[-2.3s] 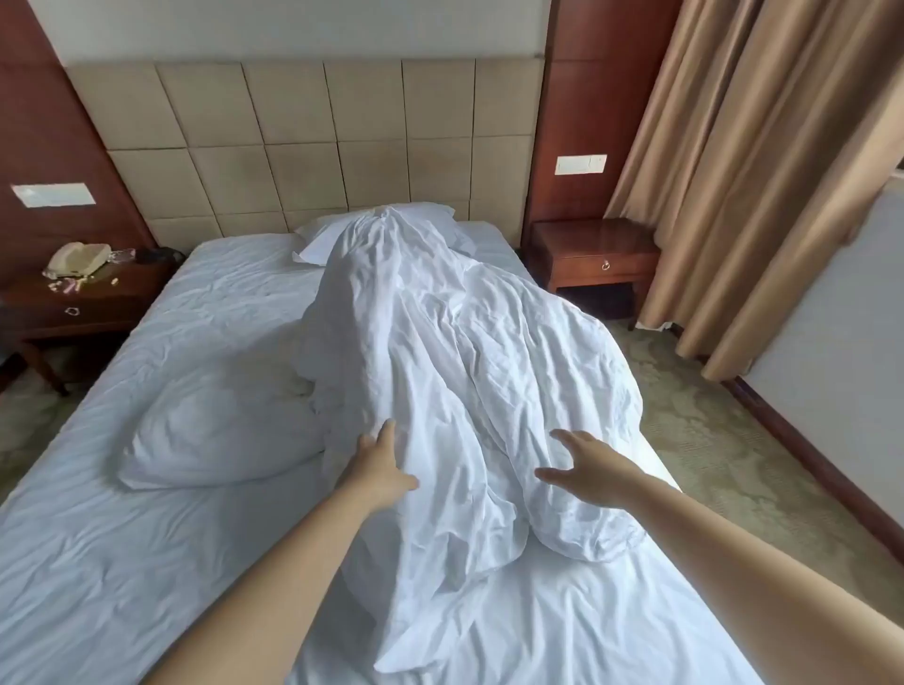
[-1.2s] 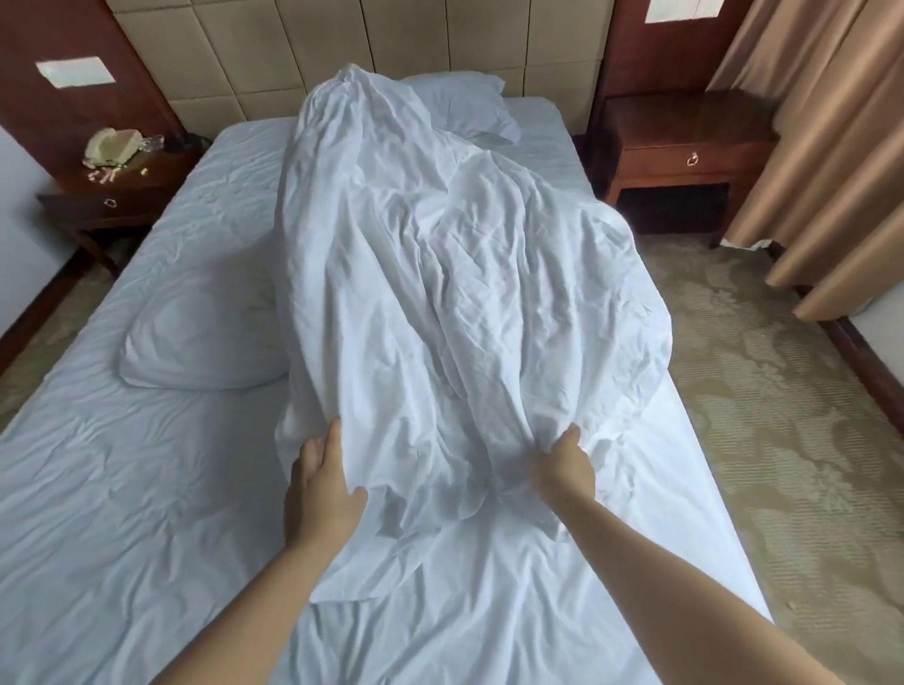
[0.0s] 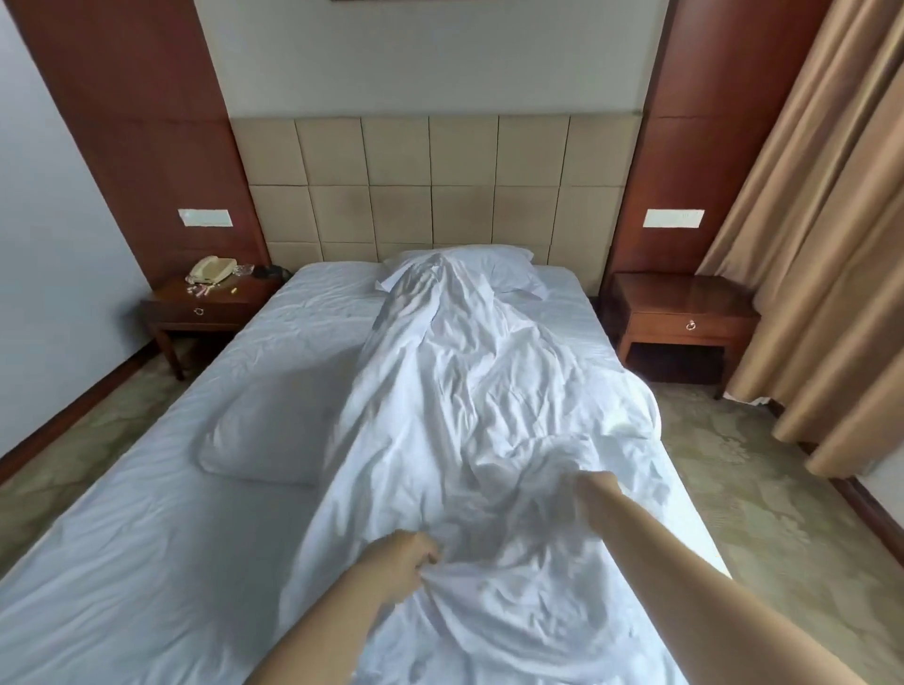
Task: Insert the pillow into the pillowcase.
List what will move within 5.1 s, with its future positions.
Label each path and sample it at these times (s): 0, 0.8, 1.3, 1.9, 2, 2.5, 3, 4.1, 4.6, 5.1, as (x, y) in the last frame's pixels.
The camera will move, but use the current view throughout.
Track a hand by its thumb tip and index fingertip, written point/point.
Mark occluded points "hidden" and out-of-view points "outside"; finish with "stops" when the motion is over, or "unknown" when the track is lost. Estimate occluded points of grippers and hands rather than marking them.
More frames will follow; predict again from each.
white duvet: (480, 445) (463, 454) (466, 443) (485, 480) (491, 485) (494, 516) (506, 528) (548, 514) (532, 513) (532, 513)
left hand: (419, 560)/(439, 557) (365, 452)/(343, 406) (430, 460)/(420, 464) outside (345, 658)/(372, 639) (356, 561)/(380, 486) (406, 557)/(378, 498) (571, 555)/(546, 484) (522, 540)/(504, 486) (307, 594)/(300, 530)
right hand: (568, 480)/(569, 495) (475, 498)/(494, 483) (459, 461)/(474, 447) (473, 459)/(478, 430) (485, 484)/(481, 475) (481, 612)/(485, 632) (471, 593)/(473, 599) (627, 540)/(616, 506) (587, 531)/(592, 500) (406, 551)/(428, 521)

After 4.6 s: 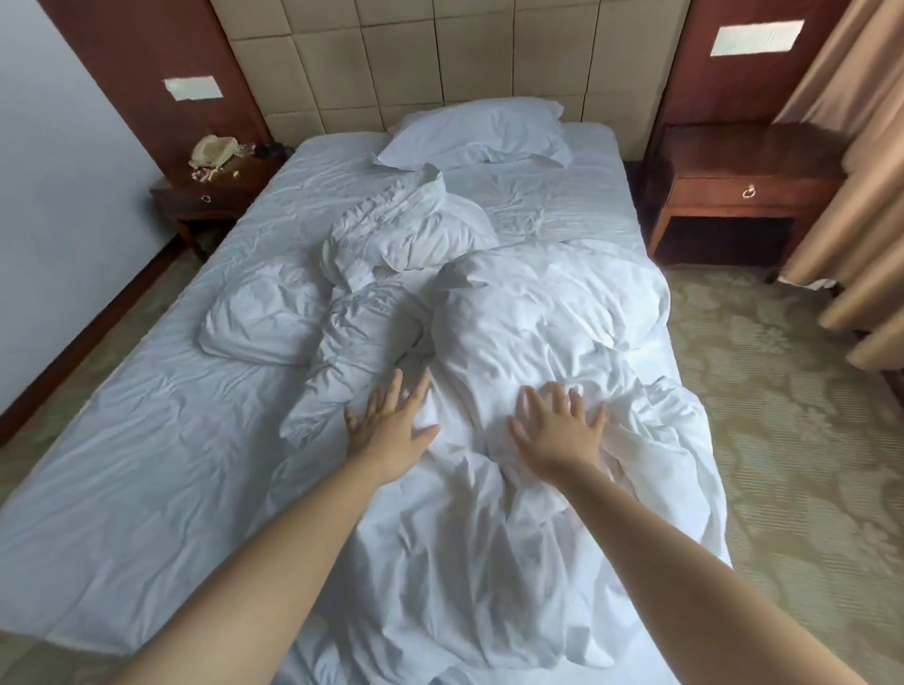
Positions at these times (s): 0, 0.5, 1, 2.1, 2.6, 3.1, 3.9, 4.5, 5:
white duvet: (501, 410) (501, 410) (501, 410) (287, 311) (362, 335) (362, 335) (353, 321) (334, 265) (385, 319)
left hand: (437, 422)/(425, 369) (205, 464)/(201, 409) (172, 458)/(184, 405) (123, 311)/(137, 273) (138, 319)/(152, 284) (190, 302)/(209, 255) (140, 333)/(146, 330) (131, 166)/(121, 142) (184, 246)/(187, 214)
right hand: (509, 415)/(527, 385) (306, 430)/(340, 402) (249, 456)/(281, 436) (106, 287)/(85, 289) (210, 352)/(232, 347) (254, 309)/(272, 269) (226, 239)/(262, 217) (179, 126)/(210, 137) (237, 218)/(270, 218)

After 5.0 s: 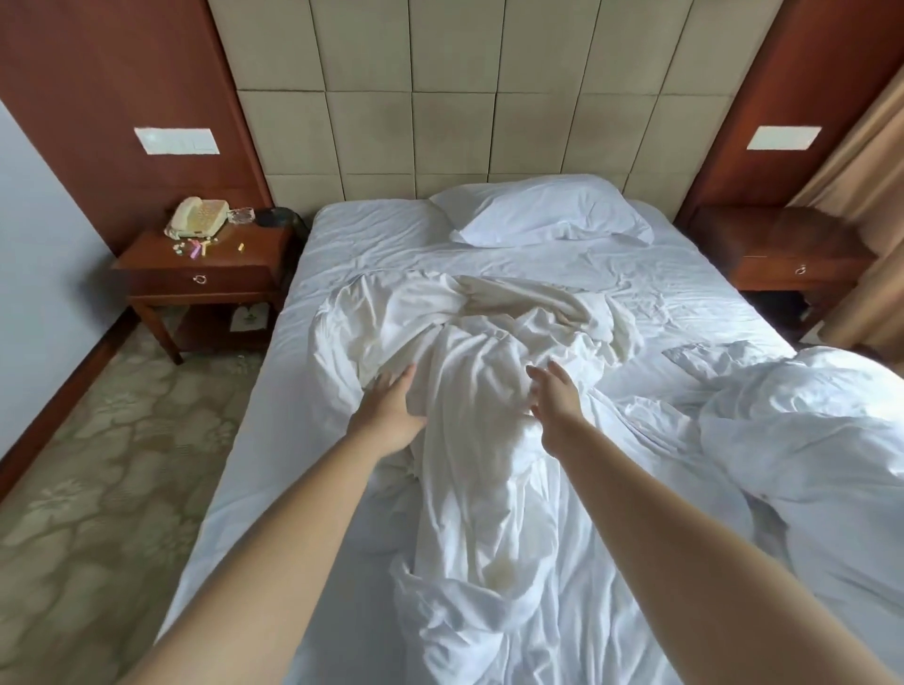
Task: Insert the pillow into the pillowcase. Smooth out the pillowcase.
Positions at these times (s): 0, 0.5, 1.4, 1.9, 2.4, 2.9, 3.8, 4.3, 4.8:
white duvet: (579, 431) (579, 431) (579, 431) (579, 431) (579, 431) (579, 431) (628, 525) (571, 378) (595, 446)
left hand: (425, 415)/(409, 359) (395, 544)/(374, 462) outside outside outside (134, 414)/(185, 369) (348, 298)/(347, 313) (351, 152)/(361, 156) (364, 278)/(380, 285)
right hand: (523, 371)/(542, 361) (535, 523)/(563, 479) outside outside (126, 633)/(199, 575) (230, 451)/(285, 429) (389, 410)/(393, 420) (382, 162)/(373, 169) (365, 309)/(388, 315)

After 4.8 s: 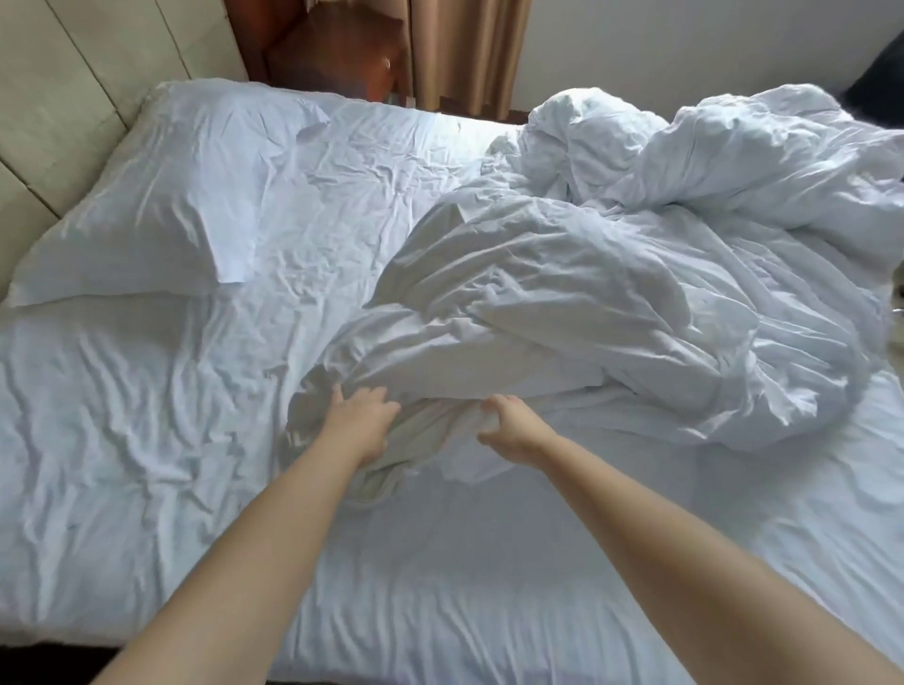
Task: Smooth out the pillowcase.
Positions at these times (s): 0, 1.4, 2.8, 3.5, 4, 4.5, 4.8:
white duvet: (621, 275) (632, 293) (557, 255) (514, 260) (571, 275) stops
left hand: (381, 432)/(393, 411) (642, 417)/(624, 377) (154, 297)/(162, 294) (192, 273)/(208, 289) (291, 319)/(275, 300) (382, 377)/(382, 356) (465, 448)/(473, 428)
right hand: (480, 434)/(482, 404) (720, 333)/(738, 354) (311, 235)/(313, 214) (242, 175)/(245, 180) (310, 284)/(321, 268) (426, 376)/(418, 370) (539, 441)/(546, 418)

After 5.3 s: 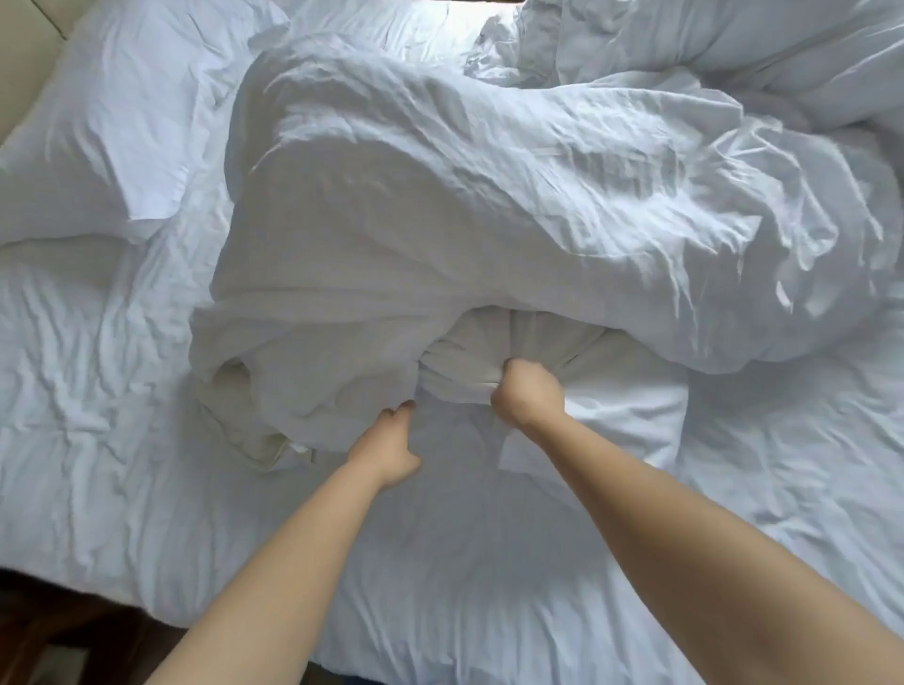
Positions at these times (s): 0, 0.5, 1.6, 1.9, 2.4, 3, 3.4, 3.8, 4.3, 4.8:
white duvet: (565, 198) (630, 73) (640, 213) (622, 140) (572, 203) (597, 200) (597, 200) (605, 212) (609, 90) (578, 90)
white pillow: (565, 388) (812, 263) (621, 481) (533, 446) (402, 476) (403, 256) stops
left hand: (417, 458)/(412, 406) (469, 383)/(372, 245) (280, 424)/(301, 400) outside (145, 410)/(204, 382) (240, 352)/(286, 307) (374, 290)/(433, 215) (395, 242)/(460, 191) (379, 56)/(400, 16) (413, 74)/(439, 60)

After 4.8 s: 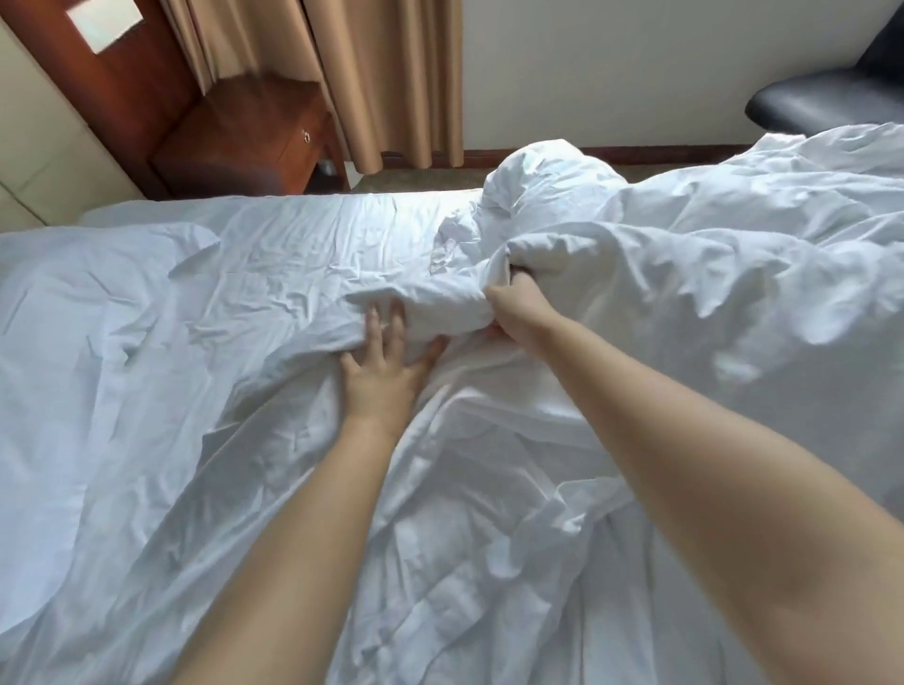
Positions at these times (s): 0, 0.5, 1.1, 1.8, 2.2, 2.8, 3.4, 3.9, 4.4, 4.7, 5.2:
white duvet: (593, 339) (576, 374) (613, 406) (552, 381) (553, 353) (506, 361) (496, 351) (551, 349) stops
white pillow: (629, 614) (629, 614) (629, 614) (629, 614) (629, 614) (629, 614) (629, 614) (629, 614) (629, 614) (629, 614) outside
left hand: (408, 376)/(434, 344) (434, 433)/(441, 404) outside/(416, 609) (360, 562)/(327, 486) (242, 401)/(306, 367) (295, 448)/(314, 405) (305, 516)/(340, 452) (309, 535)/(338, 480) outside outside outside
right hand: (476, 283)/(477, 284) (482, 397)/(496, 370) (476, 671)/(469, 557) (468, 405)/(468, 396) (468, 340)/(468, 330) (372, 517)/(378, 413) (386, 436)/(401, 387) (407, 526)/(417, 458) outside outside outside

